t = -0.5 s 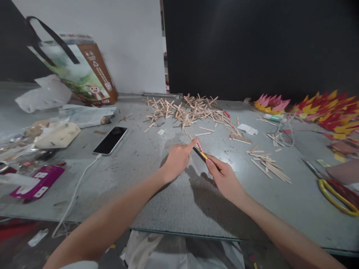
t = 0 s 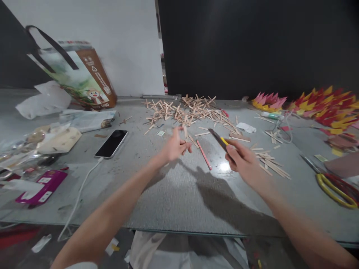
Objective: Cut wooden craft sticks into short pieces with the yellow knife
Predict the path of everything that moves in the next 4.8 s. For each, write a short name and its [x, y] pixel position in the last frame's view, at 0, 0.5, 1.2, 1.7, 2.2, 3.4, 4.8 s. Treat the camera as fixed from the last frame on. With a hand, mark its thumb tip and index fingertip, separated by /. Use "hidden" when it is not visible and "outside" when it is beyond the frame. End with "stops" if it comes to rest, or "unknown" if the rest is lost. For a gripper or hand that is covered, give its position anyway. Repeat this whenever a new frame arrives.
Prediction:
yellow utility knife: [223, 143] [226, 160] [210, 165] [209, 165] [209, 165] [203, 161] [199, 166]
wooden craft stick: [186, 133] [195, 165] [194, 165] [194, 165] [193, 165] [190, 163] [184, 152]
left hand: [189, 143]/[186, 132] [191, 165]/[188, 163] [192, 163]/[190, 164] [192, 163]/[190, 164] [191, 162]/[190, 164] [187, 160]/[185, 162] [187, 161]/[189, 151]
right hand: [227, 147]/[221, 143] [224, 162]/[218, 159] [214, 167]/[202, 162] [213, 168]/[202, 162] [212, 166]/[201, 162] [206, 161]/[203, 166] [203, 171]/[195, 162]

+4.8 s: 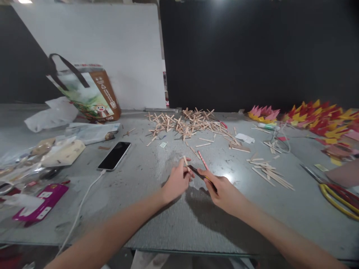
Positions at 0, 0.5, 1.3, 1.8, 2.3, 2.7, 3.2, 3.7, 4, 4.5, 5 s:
yellow utility knife: [203, 177] [201, 176] [201, 174] [199, 174] [200, 175] [199, 174] [199, 172] [198, 171] [199, 167] [199, 170] [198, 172]
left hand: [190, 172]/[191, 162] [189, 170]/[191, 159] [195, 166]/[197, 161] [196, 167]/[193, 159] [193, 170]/[194, 162] stops
right hand: [206, 182]/[198, 173] [205, 184]/[196, 172] [205, 181]/[197, 169] [204, 183]/[196, 170] [206, 182]/[195, 170] [203, 181]/[193, 169] [203, 177]/[194, 169] [203, 176]/[194, 170] [203, 169]/[194, 170] [203, 175]/[194, 169] [203, 175]/[193, 169]

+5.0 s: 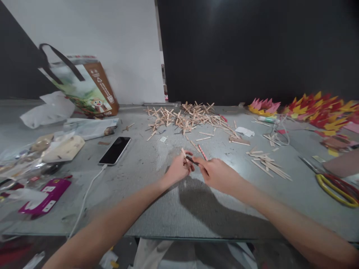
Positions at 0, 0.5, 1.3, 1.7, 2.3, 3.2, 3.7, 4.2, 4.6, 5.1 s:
yellow utility knife: [199, 164] [199, 165] [199, 167] [199, 161] [200, 161] [200, 158] [202, 157] [214, 157] [204, 160] [203, 159]
wooden craft stick: [184, 155] [185, 155] [185, 156] [185, 154] [183, 153] [185, 151] [186, 150] [175, 137] [191, 144] [193, 145]
left hand: [193, 161]/[193, 157] [192, 163]/[193, 157] [192, 164]/[192, 153] [190, 159]/[186, 147] [186, 153]/[185, 155] [187, 150]/[184, 157] [187, 149]/[181, 159] [169, 138]/[171, 145] [183, 146]/[187, 152] [186, 149]/[191, 155]
right hand: [203, 168]/[194, 162] [203, 168]/[194, 163] [202, 170]/[194, 162] [203, 169]/[196, 156] [206, 167]/[197, 156] [208, 166]/[198, 155] [210, 163]/[201, 152] [215, 162]/[208, 150] [206, 164]/[199, 153] [206, 164]/[199, 153]

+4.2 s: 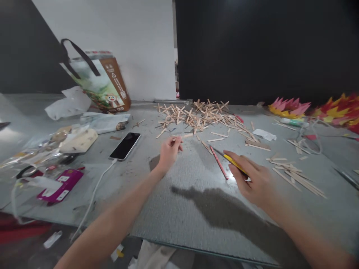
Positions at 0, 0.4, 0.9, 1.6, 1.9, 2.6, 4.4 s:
yellow utility knife: [231, 161] [218, 163] [217, 163] [224, 159] [234, 153] [227, 175] [212, 170]
wooden craft stick: [186, 136] [204, 145] [207, 147] [207, 168] [208, 174] stops
left hand: [180, 136]/[182, 144] [195, 146]/[199, 153] [198, 151]/[204, 157] [203, 170]/[198, 179] [208, 176]/[211, 165] [211, 187]/[213, 169] [208, 185]/[209, 171]
right hand: [231, 167]/[224, 153] [220, 169]/[213, 155] [220, 169]/[212, 155] [226, 163]/[218, 156] [231, 156]/[228, 149] [231, 176]/[217, 170] [219, 171]/[217, 174]

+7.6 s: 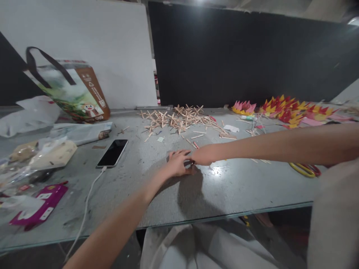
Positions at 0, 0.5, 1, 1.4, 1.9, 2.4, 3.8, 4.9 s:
yellow utility knife: [206, 164] [215, 165] [211, 162] [204, 162] stops
wooden craft stick: [193, 166] [193, 165] [193, 161] [189, 153] [190, 153] stops
left hand: [194, 174]/[194, 162] [195, 174]/[195, 162] [196, 168]/[194, 154] [194, 159]/[188, 146] [194, 160]/[188, 146] [194, 160]/[189, 147] [195, 159]/[192, 145] [194, 159]/[192, 144]

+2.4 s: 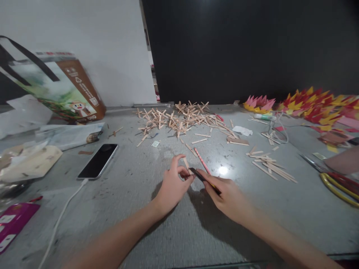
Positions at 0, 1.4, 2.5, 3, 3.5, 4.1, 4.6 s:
yellow utility knife: [205, 181] [208, 178] [207, 179] [207, 178] [205, 178] [210, 176] [213, 173]
wooden craft stick: [187, 166] [189, 164] [189, 163] [190, 162] [191, 163] [179, 162] [174, 152]
left hand: [192, 176]/[187, 157] [193, 176]/[191, 155] [192, 175]/[191, 155] [194, 174]/[192, 153] [193, 174]/[193, 156] [183, 164]/[179, 150] [176, 155]/[176, 159]
right hand: [206, 185]/[196, 171] [206, 183]/[198, 171] [206, 183]/[197, 171] [207, 182]/[198, 168] [206, 183]/[197, 170] [209, 181]/[203, 168] [213, 179]/[207, 165]

